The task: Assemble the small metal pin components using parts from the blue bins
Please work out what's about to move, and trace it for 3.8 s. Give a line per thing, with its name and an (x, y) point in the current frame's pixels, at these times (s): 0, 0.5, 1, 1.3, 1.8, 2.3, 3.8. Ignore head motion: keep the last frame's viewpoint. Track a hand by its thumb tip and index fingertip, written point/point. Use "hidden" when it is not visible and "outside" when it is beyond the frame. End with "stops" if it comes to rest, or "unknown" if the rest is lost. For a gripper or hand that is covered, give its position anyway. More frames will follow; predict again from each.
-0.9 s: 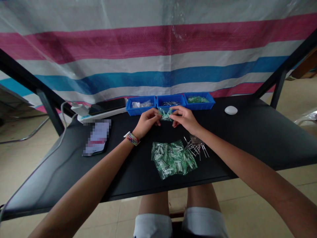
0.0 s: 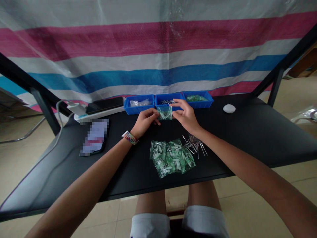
green plastic parts bag: (165, 113) (194, 81) (196, 97) (195, 98) hidden hidden hidden
thin metal pin: (196, 125) (196, 125) (196, 125) (196, 125) (186, 116) (170, 121) (166, 119)
left hand: (161, 114)/(159, 117) (161, 115)/(162, 116) (162, 116)/(161, 118) (162, 116)/(162, 118) (161, 116)/(162, 118) (164, 116)/(165, 123) (164, 116)/(163, 122)
right hand: (171, 112)/(171, 101) (199, 88)/(196, 79) (193, 99)/(194, 90) (197, 112)/(202, 112) (188, 123)/(191, 120) (173, 126)/(175, 123) (169, 120)/(171, 120)

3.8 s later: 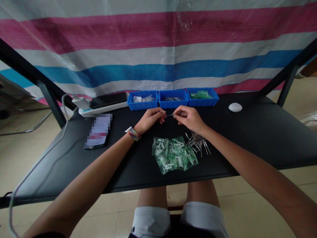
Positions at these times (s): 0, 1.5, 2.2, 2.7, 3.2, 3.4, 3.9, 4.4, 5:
thin metal pin: (169, 116) (182, 96) hidden hidden hidden hidden hidden hidden hidden
thin metal pin: hidden hidden (185, 136) (171, 116) (171, 115) (171, 116) (170, 114) (171, 115) (191, 94)
left hand: (167, 113)/(166, 118) (166, 115)/(165, 108) (167, 115)/(166, 111) (167, 112)/(166, 121) (169, 118)/(166, 118) (170, 118)/(164, 117) (167, 113)/(166, 117) (169, 117)/(165, 117) (169, 119)/(166, 116)
right hand: (172, 117)/(175, 117) (186, 93)/(187, 95) (185, 136)/(189, 135) (177, 116)/(176, 115) (174, 112)/(176, 113) (174, 109)/(176, 117) (173, 114)/(176, 114) (174, 112)/(176, 113) (193, 90)/(194, 90)

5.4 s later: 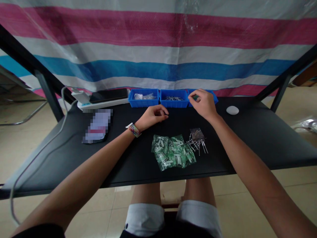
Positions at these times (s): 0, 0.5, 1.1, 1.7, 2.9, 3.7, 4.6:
small clear parts bag: (197, 134) (197, 134) (194, 130) (191, 122) (169, 113) (169, 113) (172, 112)
right hand: (188, 98)/(188, 100) (196, 129)/(196, 128) (193, 129)/(196, 127) (194, 125)/(196, 122) (172, 112)/(176, 112) stops

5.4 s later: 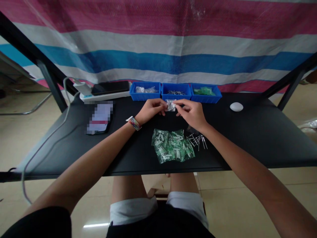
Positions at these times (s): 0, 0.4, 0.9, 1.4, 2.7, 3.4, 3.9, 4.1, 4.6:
small clear parts bag: (171, 106) (170, 107) (170, 106) (172, 104) (142, 89) hidden hidden hidden hidden
green plastic parts bag: hidden hidden (160, 138) (160, 138) (160, 138) (170, 104) stops
left hand: (169, 107)/(167, 109) (169, 108)/(167, 109) (168, 101)/(167, 110) (171, 106)/(170, 107) (144, 96)/(144, 84) (157, 97)/(159, 101) (167, 106)/(164, 104) (167, 105)/(164, 103) (166, 105)/(162, 105)
right hand: (175, 106)/(172, 104) (172, 109)/(174, 107) (173, 108)/(173, 108) (175, 108)/(170, 103) (165, 128)/(167, 127) (172, 107)/(179, 107) (172, 105)/(174, 104) (172, 106)/(173, 105) (171, 109)/(172, 105)

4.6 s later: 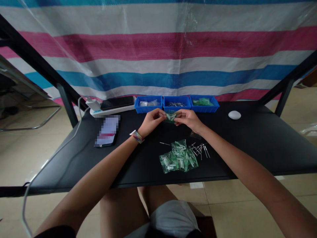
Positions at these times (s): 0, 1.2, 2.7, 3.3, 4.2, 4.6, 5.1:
green plastic parts bag: (171, 116) (169, 116) (204, 95) (198, 100) (202, 101) hidden hidden
small clear parts bag: (196, 134) (196, 134) (196, 134) (196, 134) (173, 114) (171, 118) (171, 116)
left hand: (168, 117)/(165, 117) (169, 118)/(165, 116) (166, 115)/(166, 121) (167, 117)/(167, 122) (168, 117)/(167, 116) (171, 120)/(169, 122) (167, 113)/(169, 122)
right hand: (173, 121)/(174, 116) (172, 120)/(174, 119) (203, 95)/(199, 90) (197, 106)/(198, 103) (176, 114)/(179, 112) (175, 116)/(174, 115) (176, 115)/(175, 115)

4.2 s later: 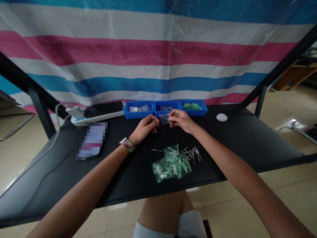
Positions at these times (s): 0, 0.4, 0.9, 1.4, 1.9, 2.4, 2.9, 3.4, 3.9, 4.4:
small clear parts bag: (164, 119) (163, 123) (163, 121) (162, 119) (162, 124) (163, 123) (162, 118) (144, 108) (146, 108) hidden
green plastic parts bag: hidden hidden hidden hidden hidden hidden hidden (172, 153) (171, 153) (167, 127)
left hand: (160, 122)/(159, 122) (163, 126)/(160, 128) (159, 119)/(161, 128) (162, 122)/(160, 126) (160, 121)/(160, 129) (161, 123)/(161, 125) (160, 122)/(158, 124) (142, 108)/(141, 111) (143, 112)/(142, 111) (150, 115)/(153, 120)
right hand: (168, 119)/(170, 118) (166, 122)/(166, 120) (167, 120)/(166, 121) (166, 121)/(166, 119) (168, 123)/(164, 124) (166, 122)/(167, 125) (168, 120)/(167, 121) (169, 124)/(166, 122) (171, 151)/(173, 148) (168, 123)/(171, 123)

